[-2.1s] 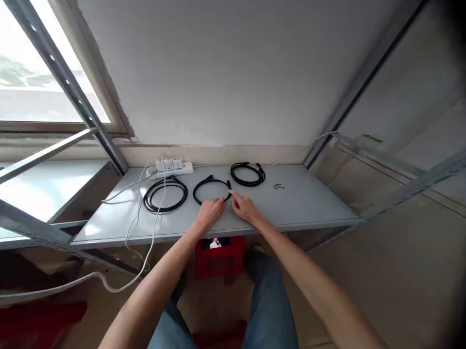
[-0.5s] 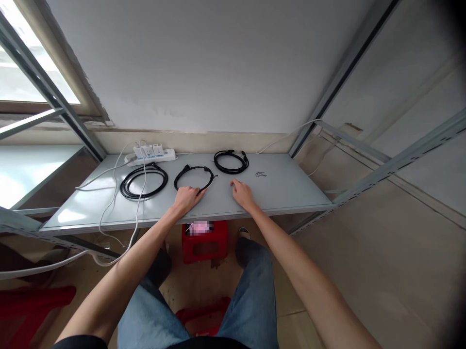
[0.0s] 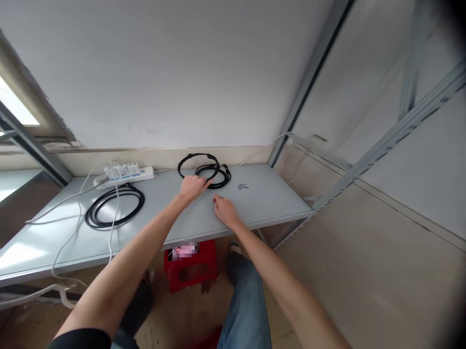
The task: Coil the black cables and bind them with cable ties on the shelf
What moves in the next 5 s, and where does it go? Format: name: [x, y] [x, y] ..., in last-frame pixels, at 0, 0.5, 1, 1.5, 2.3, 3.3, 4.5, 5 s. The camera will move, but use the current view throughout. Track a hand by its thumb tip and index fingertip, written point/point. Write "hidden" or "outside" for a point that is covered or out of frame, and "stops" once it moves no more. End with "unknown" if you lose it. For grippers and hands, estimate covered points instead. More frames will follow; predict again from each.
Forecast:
coiled black cable: [198, 167] [212, 174] stops
coiled black cable: [115, 207] [115, 207] [115, 207] [121, 211] [173, 201] [170, 195] stops
left hand: [211, 180]/[201, 186] [222, 181]/[216, 179] [169, 195]/[167, 180] [151, 209]/[147, 212] [182, 217]/[177, 216] [182, 207]/[180, 210] stops
right hand: [218, 204]/[213, 201] [217, 204]/[214, 204] [217, 203]/[214, 204] [217, 202]/[214, 203] [219, 202]/[215, 203] [244, 185]/[244, 184] [240, 187]/[239, 187] [241, 186]/[239, 189]

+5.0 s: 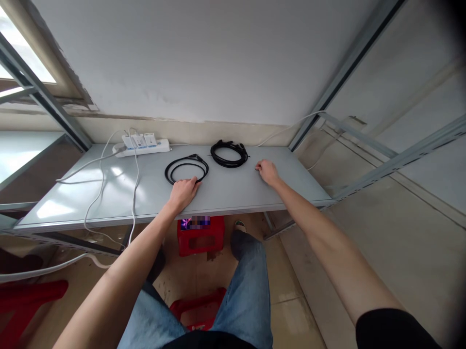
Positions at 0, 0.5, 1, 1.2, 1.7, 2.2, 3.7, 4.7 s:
coiled black cable: [186, 170] [186, 170] [185, 171] [186, 171] [190, 173] [180, 176] [174, 173] [173, 173]
thin black cable tie: [258, 164] [259, 162] [259, 161] [258, 156] [217, 180] [213, 179] [186, 181] [184, 181]
left hand: [200, 183]/[195, 186] [199, 183]/[195, 185] [200, 183]/[196, 185] [199, 183]/[196, 185] [200, 186]/[197, 190] [184, 191]/[182, 191] [185, 182]/[184, 186] [184, 182]/[183, 185]
right hand: [258, 168]/[255, 171] [256, 166]/[254, 168] [263, 157]/[262, 158] [261, 153]/[259, 154] [220, 176]/[219, 175] [219, 176]/[216, 176] [193, 186]/[186, 179] [194, 184]/[185, 175]

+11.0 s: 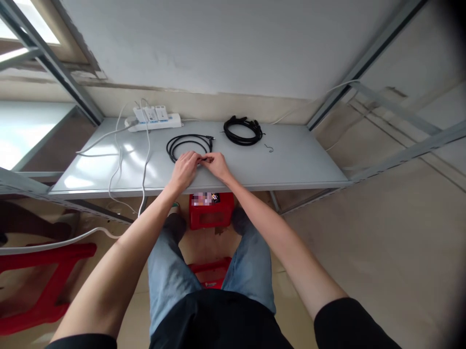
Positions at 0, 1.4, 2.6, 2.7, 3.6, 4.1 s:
right hand: [196, 161]/[198, 162] [198, 161]/[192, 164] [202, 158]/[203, 160] [203, 158]/[203, 159] [204, 157]/[203, 161] [207, 159]/[207, 162]

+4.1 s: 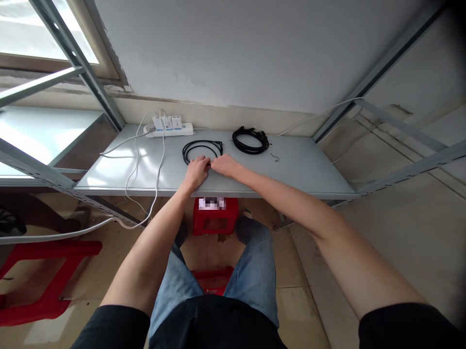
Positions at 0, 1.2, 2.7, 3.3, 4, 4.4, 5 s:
coiled black cable: [202, 152] [202, 152] [202, 152] [204, 151] [209, 137] [204, 153] [205, 163]
thin black cable tie: [210, 164] [210, 163] [197, 151] stops
left hand: [207, 166]/[211, 168] [207, 165]/[211, 166] [206, 166]/[209, 167] [208, 164]/[210, 164] [207, 138]/[205, 149] [192, 145]/[186, 159] [191, 168]/[189, 169]
right hand: [216, 164]/[216, 167] [219, 164]/[213, 162] [229, 156]/[226, 160] [233, 163]/[228, 155] [222, 163]/[222, 165] [220, 158]/[221, 166] [221, 163]/[223, 158]

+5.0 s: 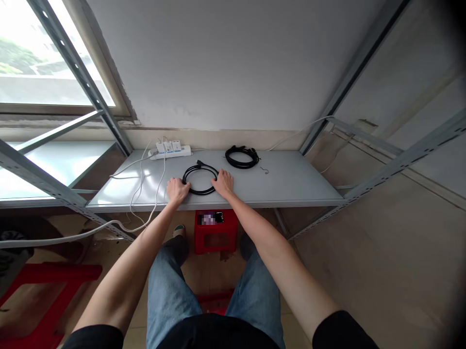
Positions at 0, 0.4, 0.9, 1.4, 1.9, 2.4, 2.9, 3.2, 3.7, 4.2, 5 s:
thin black cable tie: [264, 171] [264, 171] [264, 171] [264, 171] [264, 171] [264, 171] [264, 171] [264, 171] [261, 167] [215, 173] [205, 180]
left hand: [189, 184]/[186, 185] [191, 176]/[188, 173] [190, 174]/[192, 171] [191, 174]/[190, 171] [191, 174]/[192, 172] [217, 193]/[212, 191] [201, 187]/[204, 186] [199, 185]/[204, 183] [203, 182]/[204, 182] stops
right hand: [215, 179]/[217, 174] [217, 179]/[219, 171] [216, 177]/[218, 173] [216, 177]/[216, 172] [217, 177]/[218, 174] [222, 171]/[220, 173] [241, 171]/[238, 173] [273, 170]/[275, 169] [266, 169]/[267, 171] [216, 169]/[216, 172] [207, 178]/[202, 180]

